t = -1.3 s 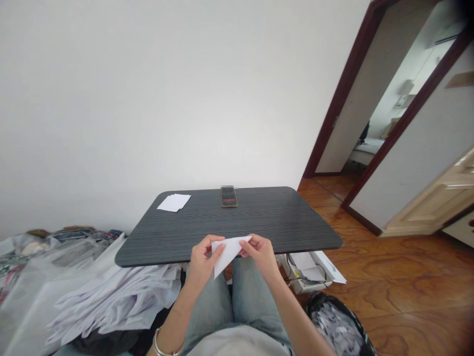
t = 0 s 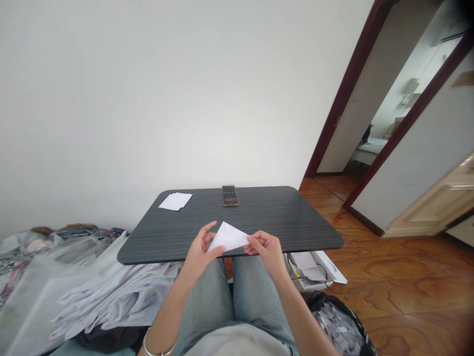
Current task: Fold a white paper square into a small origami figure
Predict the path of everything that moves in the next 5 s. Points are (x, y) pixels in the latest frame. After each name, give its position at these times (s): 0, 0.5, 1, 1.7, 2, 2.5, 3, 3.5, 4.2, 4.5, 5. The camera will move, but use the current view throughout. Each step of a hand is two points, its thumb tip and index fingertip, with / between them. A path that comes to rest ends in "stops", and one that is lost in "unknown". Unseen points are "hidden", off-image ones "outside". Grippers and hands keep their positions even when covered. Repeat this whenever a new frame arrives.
folded white paper triangle: (227, 238) (223, 248) (209, 250) (201, 257) (202, 257) (200, 258) (193, 252) (190, 250) (190, 256) (193, 256) (203, 259)
left hand: (226, 245)/(218, 223) (217, 248)/(217, 235) (198, 251)/(195, 242) (190, 260)/(186, 251) (187, 259)/(188, 250) (181, 253)/(183, 246) (179, 254)/(174, 233) (189, 259)/(177, 239) (181, 254)/(178, 248) (180, 253)/(181, 247) (185, 259)/(186, 250)
right hand: (247, 236)/(247, 243) (231, 246)/(232, 255) (219, 251)/(220, 260) (208, 256)/(212, 257) (211, 255)/(215, 260) (200, 267)/(203, 266) (199, 271)/(202, 279) (195, 272)/(199, 278) (192, 277)/(198, 282) (194, 275)/(198, 280) (205, 278)/(209, 283)

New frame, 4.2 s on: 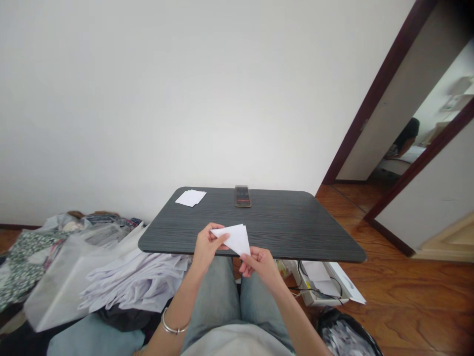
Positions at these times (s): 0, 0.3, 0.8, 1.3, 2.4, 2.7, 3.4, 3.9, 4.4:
folded white paper triangle: (236, 237) (239, 238) (248, 241) (253, 240) (247, 239) (246, 238) (247, 238) (250, 241) (252, 240)
right hand: (240, 254)/(241, 260) (241, 253)/(241, 259) (251, 256)/(251, 263) (253, 254)/(253, 262) (251, 245)/(253, 249) (249, 244)/(252, 249) (250, 245)/(255, 253) (253, 248)/(257, 255) (256, 247)/(260, 255)

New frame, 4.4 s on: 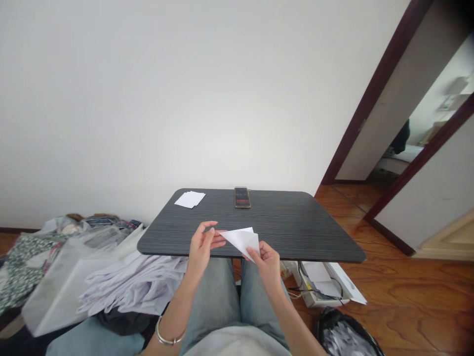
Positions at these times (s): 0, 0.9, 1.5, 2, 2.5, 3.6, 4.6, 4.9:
left hand: (218, 228)/(218, 225) (227, 236)/(218, 239) (229, 237)/(219, 232) (236, 237)/(226, 227) (226, 234)/(221, 224) (226, 235)/(224, 227) (234, 240)/(230, 234) (235, 241)/(231, 233)
right hand: (247, 247)/(252, 255) (247, 247)/(250, 254) (247, 248)/(251, 255) (248, 247)/(252, 255) (248, 248)/(252, 256) (248, 248)/(252, 256) (250, 245)/(253, 252) (254, 244)/(256, 234)

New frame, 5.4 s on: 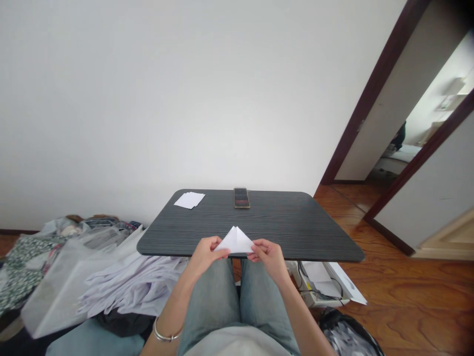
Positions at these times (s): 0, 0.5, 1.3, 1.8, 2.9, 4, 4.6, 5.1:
folded white paper triangle: (236, 241) (233, 247) (238, 243) (241, 240) (241, 246) (248, 238) (244, 244) (239, 244)
left hand: (232, 251)/(229, 250) (237, 257)/(238, 258) (234, 255)/(233, 249) (227, 245)/(230, 238) (248, 261)/(242, 243) (247, 256)/(245, 263) (243, 263)/(240, 270) (244, 253)/(245, 255)
right hand: (250, 245)/(249, 246) (245, 252)/(246, 249) (253, 242)/(252, 247) (257, 241)/(258, 252) (250, 243)/(253, 250) (248, 246)/(251, 253) (260, 237)/(258, 249) (253, 242)/(252, 250)

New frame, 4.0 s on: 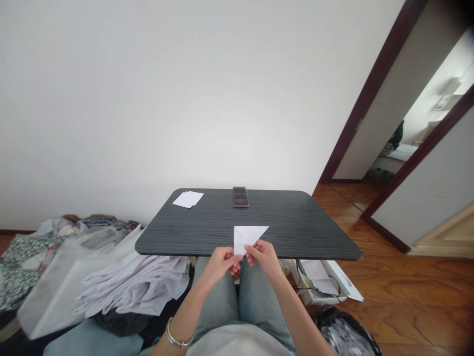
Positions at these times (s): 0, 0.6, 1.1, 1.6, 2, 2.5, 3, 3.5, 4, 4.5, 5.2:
folded white paper triangle: (245, 237) (241, 243) (236, 243) (236, 245) (233, 238) (243, 235) (236, 227) (237, 227) (235, 228) (239, 231) (242, 233)
left hand: (243, 255)/(242, 262) (240, 262)/(237, 269) (241, 252)/(242, 254) (233, 246)/(225, 232) (230, 236)/(230, 226) (240, 238)/(243, 237) (229, 238)/(235, 235) (241, 242)/(241, 233) (240, 243)/(240, 234) (223, 236)/(226, 238) (229, 239)/(234, 239)
right hand: (244, 245)/(248, 252) (257, 236)/(255, 248) (250, 241)/(249, 249) (253, 235)/(251, 243) (248, 229)/(248, 221) (247, 236)/(241, 230) (252, 233)/(245, 232) (252, 238)/(244, 232) (251, 239)/(243, 233) (256, 239)/(248, 235) (252, 239)/(249, 238)

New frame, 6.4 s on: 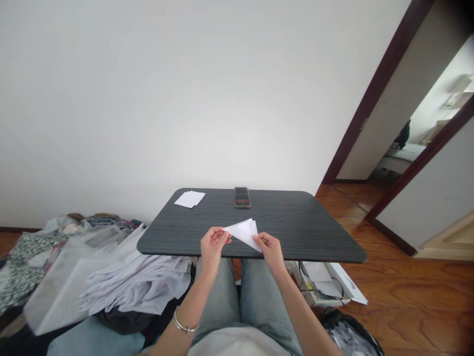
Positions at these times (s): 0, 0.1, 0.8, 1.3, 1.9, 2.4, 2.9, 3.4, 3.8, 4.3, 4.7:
left hand: (229, 233)/(225, 231) (228, 231)/(226, 231) (230, 232)/(229, 234) (241, 237)/(238, 237) (245, 240)/(240, 238) (243, 239)/(239, 235) (239, 239)/(233, 233) (248, 245)/(248, 248) stops

